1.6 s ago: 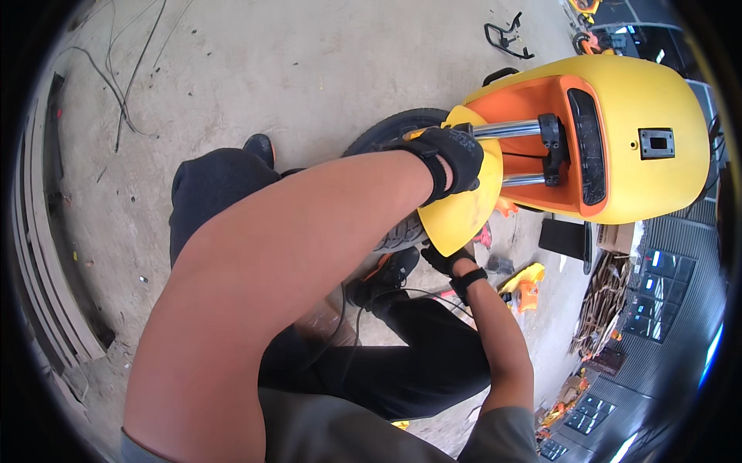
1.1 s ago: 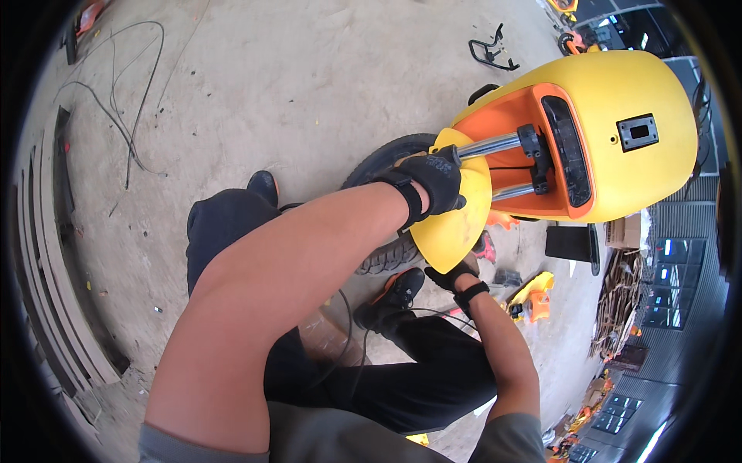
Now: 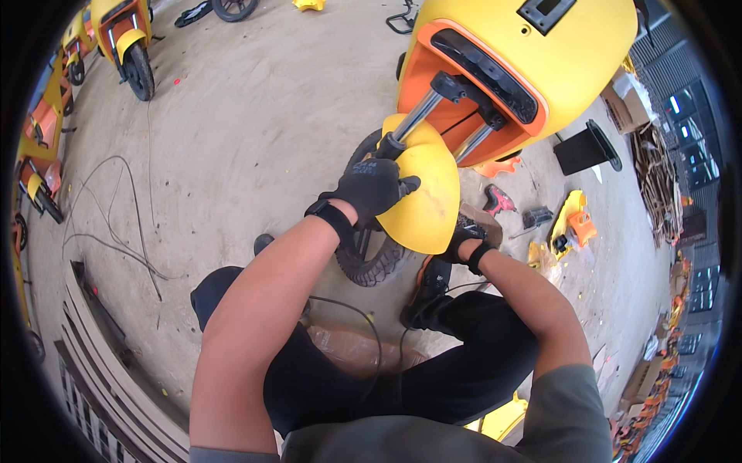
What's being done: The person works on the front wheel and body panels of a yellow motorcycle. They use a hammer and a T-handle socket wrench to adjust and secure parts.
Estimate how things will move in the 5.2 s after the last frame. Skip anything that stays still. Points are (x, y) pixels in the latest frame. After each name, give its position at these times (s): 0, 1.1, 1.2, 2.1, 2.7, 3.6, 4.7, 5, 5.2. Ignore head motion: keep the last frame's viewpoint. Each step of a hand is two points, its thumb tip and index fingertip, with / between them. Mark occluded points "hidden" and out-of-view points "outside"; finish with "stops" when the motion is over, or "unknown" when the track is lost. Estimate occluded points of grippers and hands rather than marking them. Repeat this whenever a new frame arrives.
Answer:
yellow and orange motorcycle: (493, 69) (476, 70) stops
left hand: (414, 183)/(391, 184) (408, 182)/(377, 187) stops

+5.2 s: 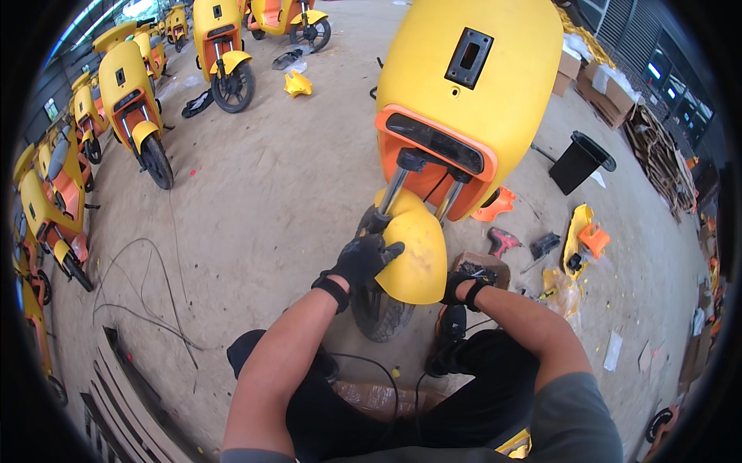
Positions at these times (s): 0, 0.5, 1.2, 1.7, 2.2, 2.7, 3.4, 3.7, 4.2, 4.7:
yellow and orange motorcycle: (439, 132) (442, 129) (451, 128) (437, 133) (432, 131) (429, 129) (431, 128) (440, 134) (448, 130) (455, 128)
left hand: (400, 247)/(378, 255) (403, 245)/(383, 253) (406, 246)/(391, 249) (399, 249)/(376, 256) (395, 247)/(373, 257) (391, 246)/(373, 257) (392, 247)/(373, 256) (398, 246)/(378, 249) (402, 246)/(389, 217) (403, 248)/(389, 219)
right hand: (437, 292)/(431, 290) (439, 293)/(433, 288) (440, 294)/(437, 286) (435, 291)/(429, 289) (436, 292)/(431, 289) (438, 290)/(432, 288) (439, 290)/(433, 287) (450, 271)/(447, 263) (524, 208)/(519, 204) (502, 245)/(499, 244)

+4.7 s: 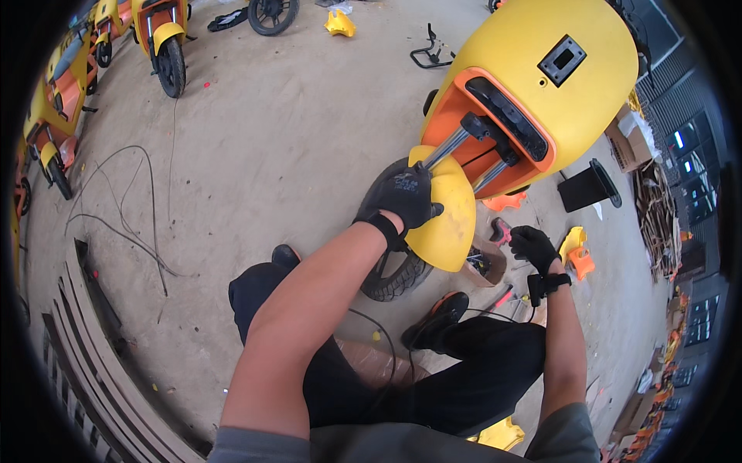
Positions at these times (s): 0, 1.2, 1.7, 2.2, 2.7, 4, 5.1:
metal T-handle socket wrench: hidden (502, 320) (498, 327) (519, 325) (521, 310) (609, 110) (615, 92)
yellow and orange motorcycle: (514, 112) (494, 133) (493, 123) (477, 106) (491, 110) (504, 111) (510, 114)
left hand: (431, 209)/(423, 177) (429, 191)/(427, 173) (428, 191)/(425, 167) (430, 199)/(417, 174) (443, 207)/(413, 163) stops
right hand: (516, 234)/(512, 232) (489, 342)/(489, 349) (481, 344)/(478, 346) (508, 352)/(505, 357) (531, 341)/(532, 339) (637, 180)/(636, 161) (670, 161)/(654, 137)

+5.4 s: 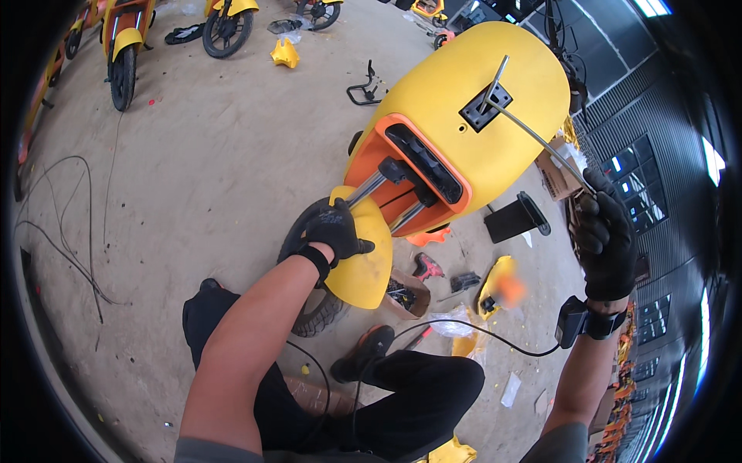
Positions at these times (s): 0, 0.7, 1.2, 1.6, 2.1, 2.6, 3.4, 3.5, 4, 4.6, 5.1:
metal T-handle socket wrench: (543, 142) (550, 143) (545, 152) (548, 182) (485, 209) (471, 212) (386, 208) (380, 208) (463, 224) (502, 146) (492, 147)
yellow and orange motorcycle: (432, 154) (432, 156) (425, 154) (427, 175) (452, 154) stops
left hand: (364, 245)/(339, 212) (365, 246)/(341, 210) (364, 222)/(336, 199) (363, 210)/(360, 198) (378, 221)/(372, 189) (503, 231)/(500, 230) (460, 173)/(439, 202) (461, 163)/(439, 193) (469, 192)/(458, 195) (497, 184)/(482, 200) (489, 220)/(492, 251)
right hand: (604, 194)/(587, 174) (602, 209)/(587, 187) (586, 217)/(574, 197) (597, 264)/(589, 264) (548, 267)/(536, 269) (492, 291)/(472, 291) (369, 327)/(336, 303) (344, 341)/(312, 313) (465, 254)/(450, 239) (546, 121)/(526, 134) (522, 107)/(507, 116)

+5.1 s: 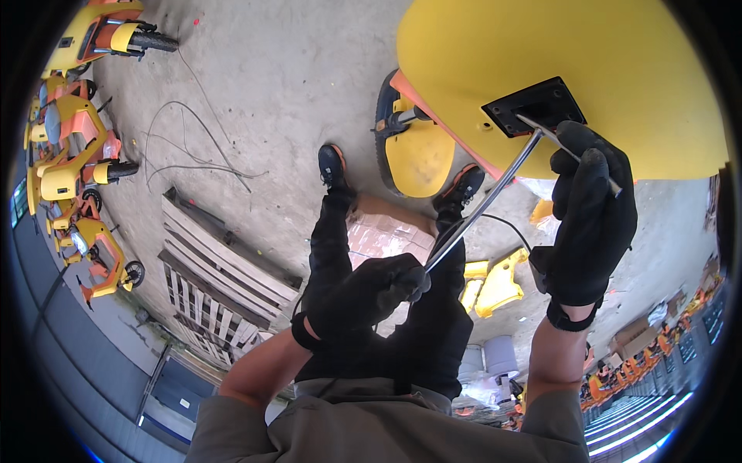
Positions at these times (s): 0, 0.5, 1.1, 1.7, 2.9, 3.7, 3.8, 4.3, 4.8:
metal T-handle socket wrench: (487, 200) (483, 204) (501, 202) (515, 193) (494, 195) (494, 171) (494, 172) (491, 181) (494, 179)
yellow and orange motorcycle: (522, 98) (522, 98) (522, 98) (522, 98) (522, 98) (553, 61) (554, 61) (550, 69) (566, 80)
left hand: (420, 276)/(420, 288) (430, 267)/(432, 297) (446, 297)/(453, 308) (445, 299)/(454, 307) (426, 309)/(416, 290) unknown
right hand: (593, 150)/(574, 130) (610, 130)/(583, 108) (614, 111)/(597, 94) (459, 244)/(418, 240) (468, 232)/(440, 232) (460, 219)/(430, 233) (460, 218)/(429, 230) (457, 219)/(420, 229) (455, 217)/(423, 233)

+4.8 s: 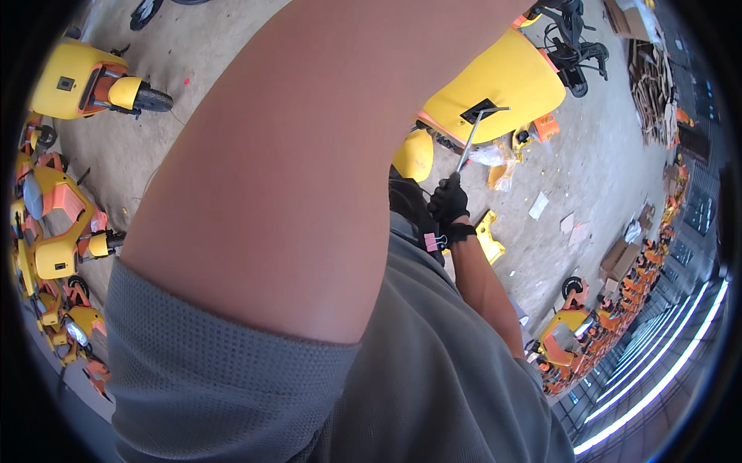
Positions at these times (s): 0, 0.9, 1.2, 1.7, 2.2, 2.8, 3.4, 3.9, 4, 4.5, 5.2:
metal T-handle socket wrench: (467, 146) (468, 145) (467, 145) (463, 147) (475, 171) (464, 214) (451, 210) (474, 205) (476, 200) (483, 213) (478, 191)
yellow and orange motorcycle: (487, 93) (505, 99) (510, 94) (482, 91) (483, 90) (477, 91) (493, 96) stops
left hand: outside (570, 10)/outside (569, 5)/outside outside outside outside (455, 162)/(447, 169) (457, 164)/(454, 173) (463, 171)/(461, 179) (459, 210)/(470, 198) (444, 134)/(440, 141)
right hand: (455, 170)/(442, 184) (461, 171)/(447, 185) (461, 171)/(449, 186) (451, 174)/(435, 189) (440, 207)/(437, 209) (452, 251)/(439, 248) (461, 262)/(453, 253) (477, 246)/(476, 237) (469, 240)/(466, 232) (476, 224)/(475, 214) (502, 229)/(492, 220)

